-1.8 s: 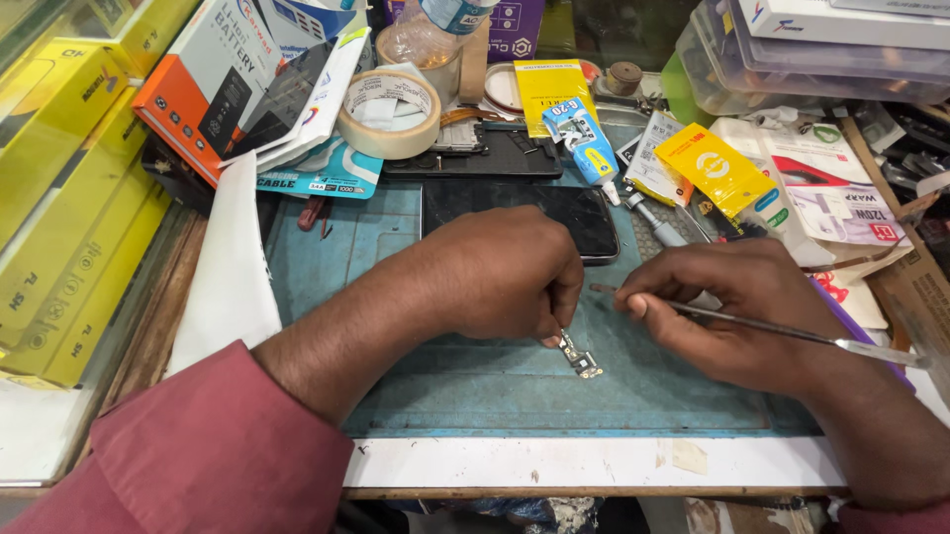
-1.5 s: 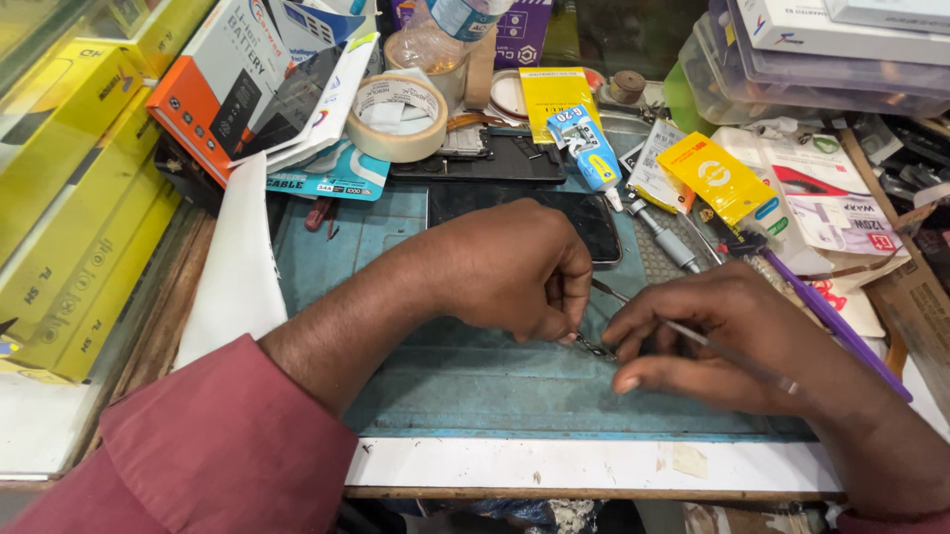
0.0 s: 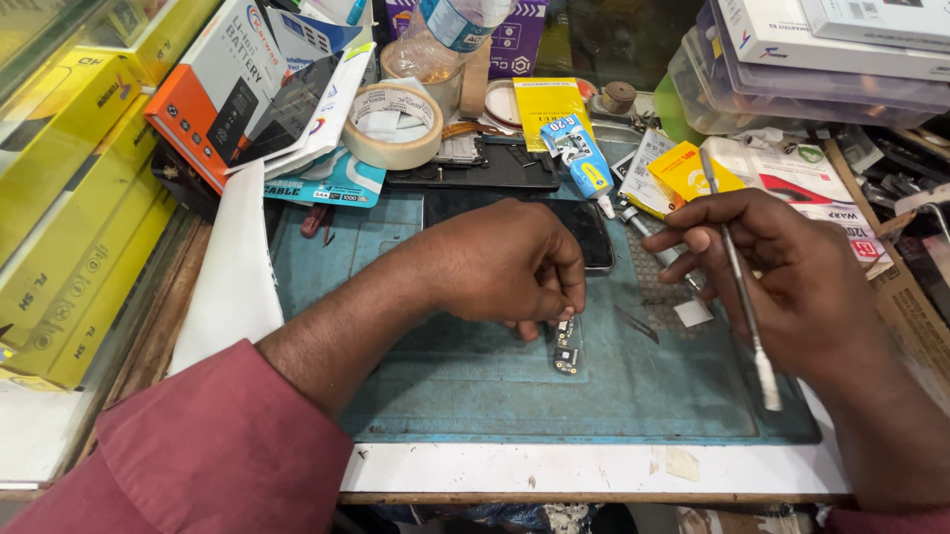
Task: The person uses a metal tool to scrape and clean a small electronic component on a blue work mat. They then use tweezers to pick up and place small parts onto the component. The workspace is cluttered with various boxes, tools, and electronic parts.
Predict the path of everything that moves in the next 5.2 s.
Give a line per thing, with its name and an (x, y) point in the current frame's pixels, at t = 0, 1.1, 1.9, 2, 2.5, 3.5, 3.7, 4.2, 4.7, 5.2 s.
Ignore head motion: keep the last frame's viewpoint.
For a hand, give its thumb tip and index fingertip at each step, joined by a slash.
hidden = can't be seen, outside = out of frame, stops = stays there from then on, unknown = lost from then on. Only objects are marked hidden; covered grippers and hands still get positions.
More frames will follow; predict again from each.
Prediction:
small circuit board: (566, 346) (560, 356) (577, 345) (575, 350) (577, 358) (581, 366) (582, 366) (580, 366) (585, 370) (587, 373)
long metal scraper tool: (739, 282) (647, 264) stops
small thin metal blade: (638, 323) (620, 315) (645, 297) (626, 305) (598, 323) (599, 356) (599, 356) (601, 361) (605, 357) (604, 365)
left hand: (558, 315)/(569, 312) (560, 336)/(580, 326) (561, 392)/(592, 325) (549, 391)/(559, 315) (552, 395)/(550, 335) (548, 380)/(543, 357) (548, 380)/(543, 357) (548, 383)/(543, 354) (548, 381)/(539, 357) (558, 387)/(569, 364)
right hand: (684, 246)/(675, 231) (642, 333)/(634, 319) (648, 310)/(649, 296) (653, 317)/(648, 303) (639, 329)/(619, 319) (627, 368)/(619, 351) (628, 368)/(617, 350) (632, 380)/(628, 365) (634, 368)/(622, 348) (628, 373)/(625, 357)

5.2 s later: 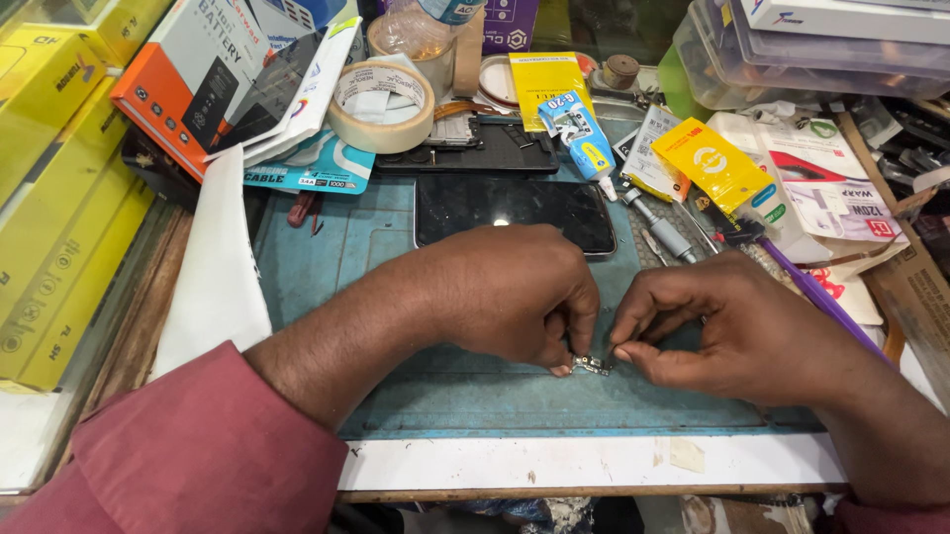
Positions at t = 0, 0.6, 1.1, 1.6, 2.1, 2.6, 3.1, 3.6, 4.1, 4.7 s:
small thin metal blade: (607, 356) (603, 350) (608, 346) (605, 351) (608, 343) stops
left hand: (559, 379)/(571, 355) (560, 377)/(562, 355) (558, 377)/(555, 354) stops
right hand: (632, 363)/(628, 346) (621, 356)/(612, 336) (627, 350)/(623, 334) (627, 364)/(612, 344) (625, 347)/(618, 329) (629, 343)/(619, 323) (620, 346)/(618, 328) stops

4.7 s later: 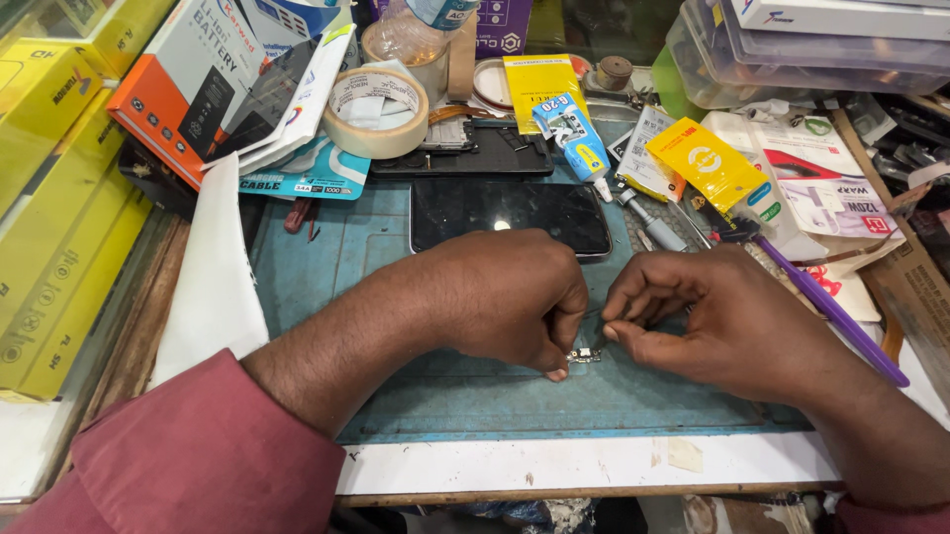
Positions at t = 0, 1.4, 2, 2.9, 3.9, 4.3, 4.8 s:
small circuit board: (583, 356) (578, 361) (579, 359) (578, 363) (560, 366) stops
small thin metal blade: (600, 338) (584, 344) (584, 338) (580, 335) (570, 359) stops
left hand: (555, 382)/(545, 356) (552, 376)/(555, 352) (547, 380)/(546, 357) (546, 380)/(545, 357) (535, 370)/(548, 354) stops
right hand: (613, 342)/(612, 325) (608, 353)/(601, 331) (600, 348)/(602, 329) (605, 354)/(606, 333) (602, 381)/(597, 357) (607, 390)/(605, 366) (605, 389)/(602, 364)

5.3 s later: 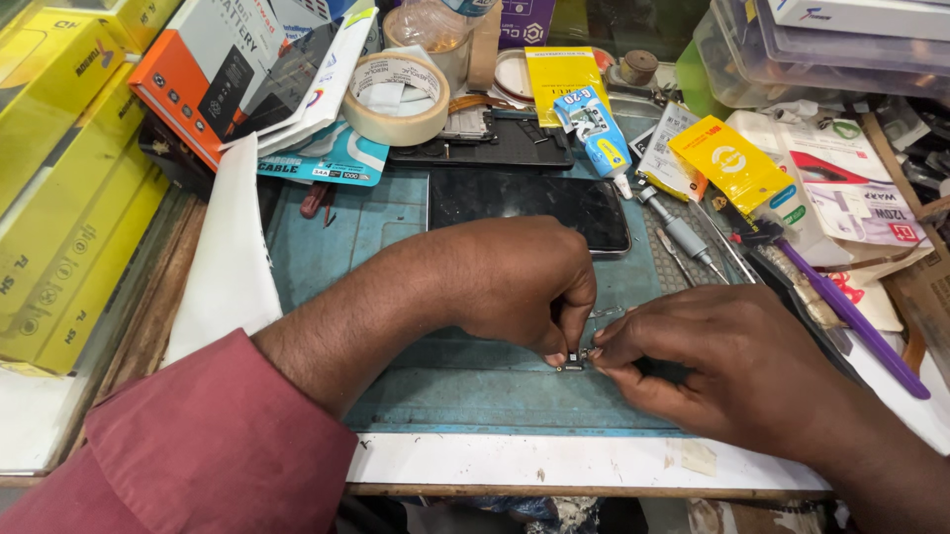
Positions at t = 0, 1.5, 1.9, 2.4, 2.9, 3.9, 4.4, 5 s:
small circuit board: (576, 359) (582, 359) (573, 361) (575, 358) (585, 353) (574, 359) (583, 351) (599, 356)
small thin metal blade: (588, 353) (605, 330) (585, 354) (584, 347) (587, 332) (604, 334) (599, 341) (623, 308)
left hand: (553, 367)/(558, 348) (561, 331)/(554, 323) (557, 373)/(537, 337) (560, 378)/(546, 343) (558, 373)/(546, 348) (548, 364)/(555, 338) (560, 370)/(586, 331) (568, 356)/(572, 332)
right hand: (618, 385)/(618, 363) (629, 338)/(630, 328) (606, 362)/(603, 355) (608, 357)/(599, 337) (599, 341)/(595, 327) (615, 334)/(618, 327) (621, 341)/(616, 333) (653, 302)/(643, 297)

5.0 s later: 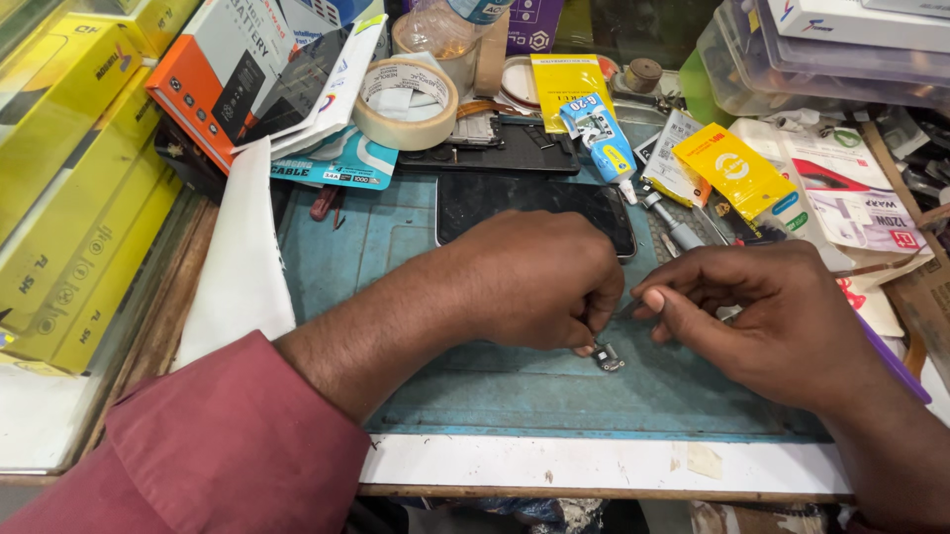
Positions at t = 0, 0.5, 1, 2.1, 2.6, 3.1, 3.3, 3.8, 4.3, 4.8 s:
small circuit board: (606, 356) (575, 334) (574, 333) (581, 331) stops
small thin metal blade: (629, 309) (598, 332) (593, 330) (595, 352) (598, 339) (598, 327) (599, 339) (599, 346) (600, 325) (603, 339)
left hand: (575, 355)/(579, 332) (550, 344)/(548, 323) (545, 342)/(546, 328) (556, 347)/(546, 325) stops
right hand: (660, 303)/(649, 298) (634, 332)/(615, 321) (622, 345)/(616, 328) (618, 360)/(624, 359) (623, 351)/(623, 347) (619, 342)/(631, 341) (625, 350)/(629, 349) (623, 355)/(629, 351) (629, 343)/(633, 333) (629, 351)/(634, 346)

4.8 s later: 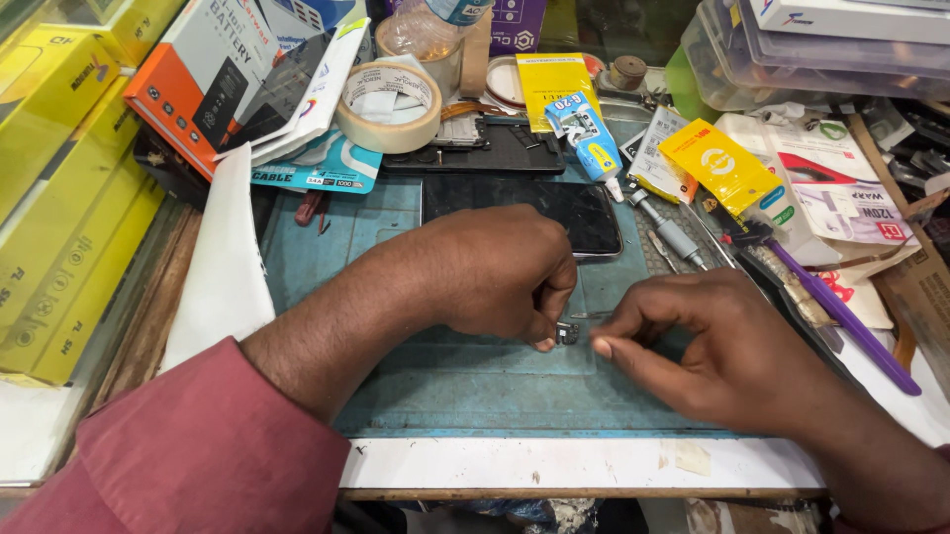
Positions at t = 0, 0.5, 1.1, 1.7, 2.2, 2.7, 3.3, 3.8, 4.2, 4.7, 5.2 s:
small circuit board: (566, 334) (565, 335) (565, 336) (565, 312) (565, 310) (562, 323) (560, 331) stops
small thin metal blade: (585, 341) (585, 339) (597, 336) (592, 308) (598, 314) (585, 316) (581, 325) stops
left hand: (540, 350)/(530, 326) (537, 352)/(530, 328) (538, 349)/(534, 328) (537, 323)/(536, 306) (539, 304)/(540, 297) (537, 329)/(549, 305) (536, 332)/(547, 317) stops
right hand: (610, 352)/(616, 346) (619, 354)/(623, 350) (616, 345)/(629, 339) (620, 318)/(616, 299) (629, 303)/(614, 277) (621, 329)/(610, 311) (611, 333)/(591, 317) stops

